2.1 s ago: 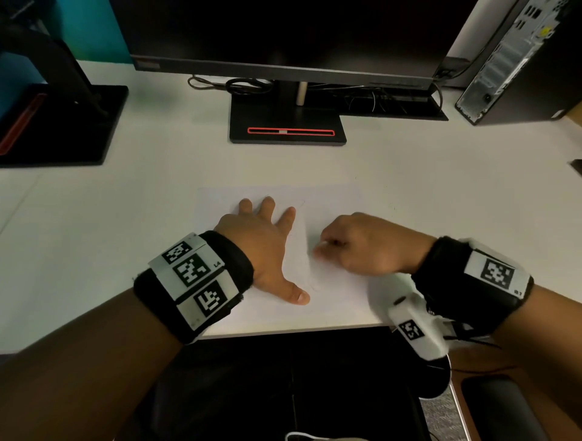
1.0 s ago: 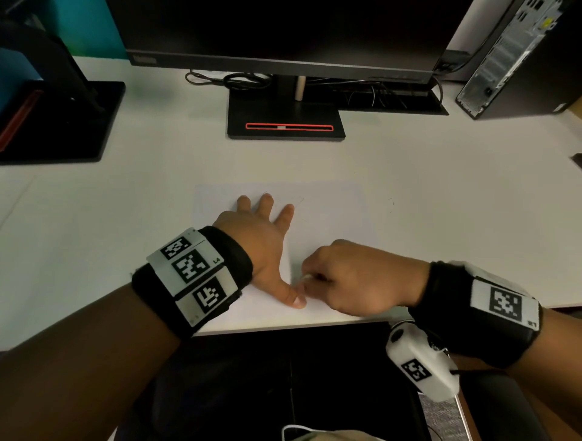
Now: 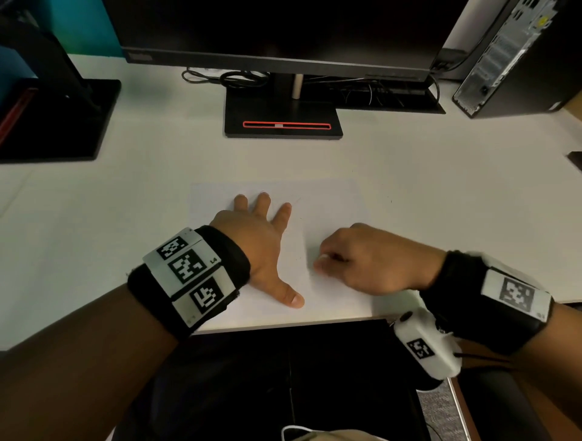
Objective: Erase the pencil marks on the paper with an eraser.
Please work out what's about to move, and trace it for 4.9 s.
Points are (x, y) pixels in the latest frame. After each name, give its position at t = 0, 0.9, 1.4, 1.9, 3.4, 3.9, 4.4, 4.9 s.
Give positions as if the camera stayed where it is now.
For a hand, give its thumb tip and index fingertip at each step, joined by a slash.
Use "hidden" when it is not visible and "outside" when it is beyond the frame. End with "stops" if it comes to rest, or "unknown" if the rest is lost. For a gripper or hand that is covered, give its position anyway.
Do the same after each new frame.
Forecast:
white sheet of paper: (280, 250) (280, 250) (280, 250) (280, 250) (288, 255) stops
small white eraser: hidden hidden (308, 284) hidden (401, 181) (396, 171) (391, 171) (378, 174)
left hand: (299, 303)/(286, 204) (301, 302)/(285, 203) (301, 301)/(284, 204) (300, 304)/(283, 203) (263, 323)/(266, 208) (262, 327)/(266, 210) (282, 314)/(266, 215) (292, 296)/(266, 216)
right hand: (313, 262)/(341, 275) (323, 262)/(350, 276) (304, 284)/(333, 296) (319, 244)/(347, 258) (401, 180)/(394, 187) (395, 169)/(389, 175) (390, 170)/(385, 177) (335, 199)/(355, 213)

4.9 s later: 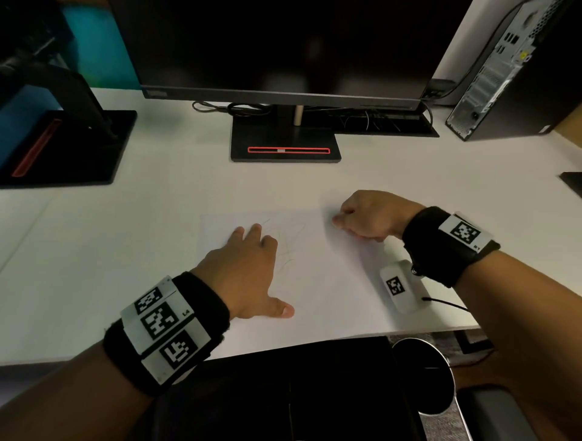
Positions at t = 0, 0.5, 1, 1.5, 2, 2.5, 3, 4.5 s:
small white eraser: (374, 196) (362, 198) (351, 200) (370, 190) (390, 180) (387, 186) (384, 192) hidden
left hand: (292, 313)/(268, 236) (292, 312)/(269, 235) (291, 313)/(269, 235) (288, 314)/(268, 254) (288, 311)/(270, 246) (287, 311)/(270, 245) (287, 311)/(270, 244) (288, 310)/(271, 239)
right hand: (334, 219)/(353, 233) (321, 230)/(342, 243) (350, 201)/(341, 214) (323, 231)/(331, 244) (387, 179)/(387, 187) (360, 224)/(381, 238) (381, 193)/(379, 201) (318, 224)/(330, 240)

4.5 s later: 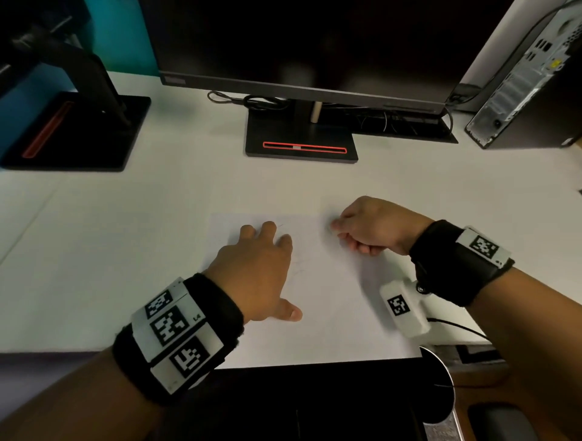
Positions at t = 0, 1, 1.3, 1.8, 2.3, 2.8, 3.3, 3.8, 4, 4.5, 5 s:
left hand: (299, 313)/(284, 239) (298, 313)/(283, 239) (297, 313)/(283, 240) (292, 321)/(296, 223) (289, 322)/(294, 225) (290, 322)/(295, 225) (290, 322)/(294, 225) (290, 321)/(281, 224) stops
right hand: (333, 226)/(345, 243) (319, 232)/(332, 250) (322, 227)/(335, 245) (327, 223)/(336, 243) (323, 219)/(334, 241) (317, 223)/(333, 243) (307, 226)/(328, 246) (304, 224)/(324, 245) (304, 219)/(322, 241) (299, 215)/(319, 237) (298, 228)/(323, 246)

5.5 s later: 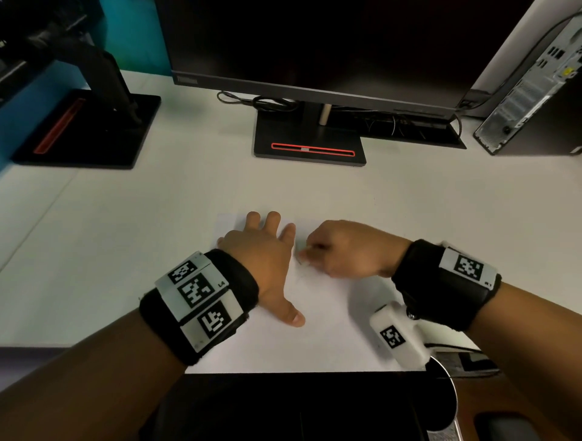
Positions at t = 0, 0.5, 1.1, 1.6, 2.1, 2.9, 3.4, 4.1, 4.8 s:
left hand: (298, 323)/(288, 227) (298, 324)/(288, 225) (299, 323)/(289, 226) (299, 323)/(289, 226) (298, 323)/(289, 226) (297, 324)/(280, 230) stops
right hand: (301, 248)/(328, 266) (309, 242)/(333, 259) (307, 245)/(330, 261) (312, 254)/(338, 267) (302, 275)/(324, 287) (301, 252)/(328, 264) (293, 257)/(322, 268) (296, 232)/(324, 246) (287, 245)/(314, 257)

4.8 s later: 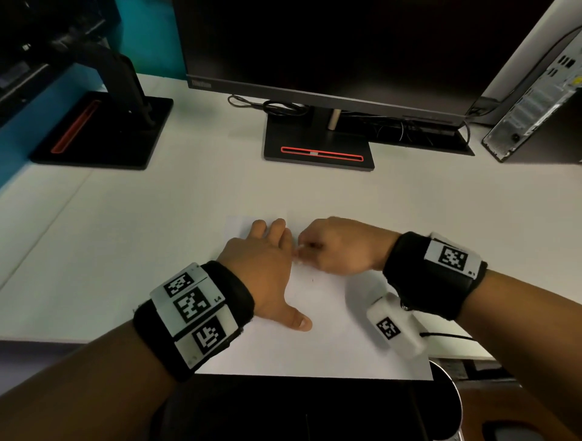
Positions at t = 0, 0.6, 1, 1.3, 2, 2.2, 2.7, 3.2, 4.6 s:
left hand: (305, 325)/(286, 235) (299, 309)/(273, 227) (295, 307)/(266, 228) (296, 307)/(267, 228) (295, 309)/(267, 230) (294, 309)/(265, 229) (294, 309)/(267, 228) (294, 310)/(268, 229) (293, 308)/(271, 226)
right hand: (296, 247)/(323, 260) (309, 229)/(332, 246) (303, 224)/(324, 240) (299, 221)/(323, 236) (284, 237)/(312, 248) (289, 222)/(315, 235) (288, 217)/(315, 231) (284, 232)/(311, 244) (292, 263)/(319, 273)

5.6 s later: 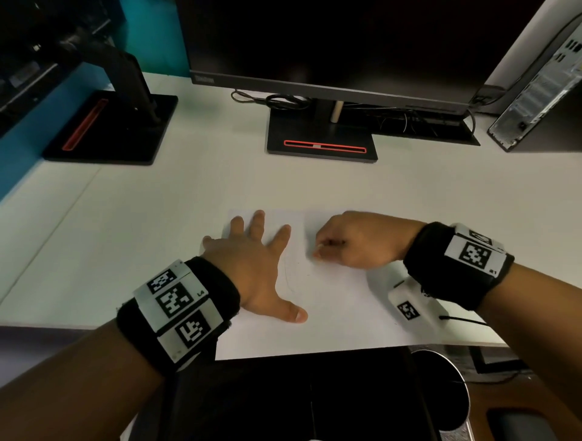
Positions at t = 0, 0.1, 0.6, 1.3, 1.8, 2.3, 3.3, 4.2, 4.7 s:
small white eraser: hidden hidden hidden (326, 243) (303, 234) (289, 230) (339, 221) hidden hidden
left hand: (304, 318)/(285, 226) (303, 318)/(285, 227) (304, 317)/(286, 226) (281, 334)/(285, 227) (284, 334)/(281, 217) (284, 333)/(258, 224) (285, 332)/(283, 227) (292, 328)/(312, 237) (292, 330)/(311, 237)
right hand: (311, 251)/(340, 260) (305, 259)/(332, 267) (306, 253)/(335, 261) (322, 238)/(308, 264) (302, 228)/(281, 255) (287, 224)/(269, 253) (339, 215)/(328, 235) (320, 274)/(347, 288) (316, 287)/(343, 296)

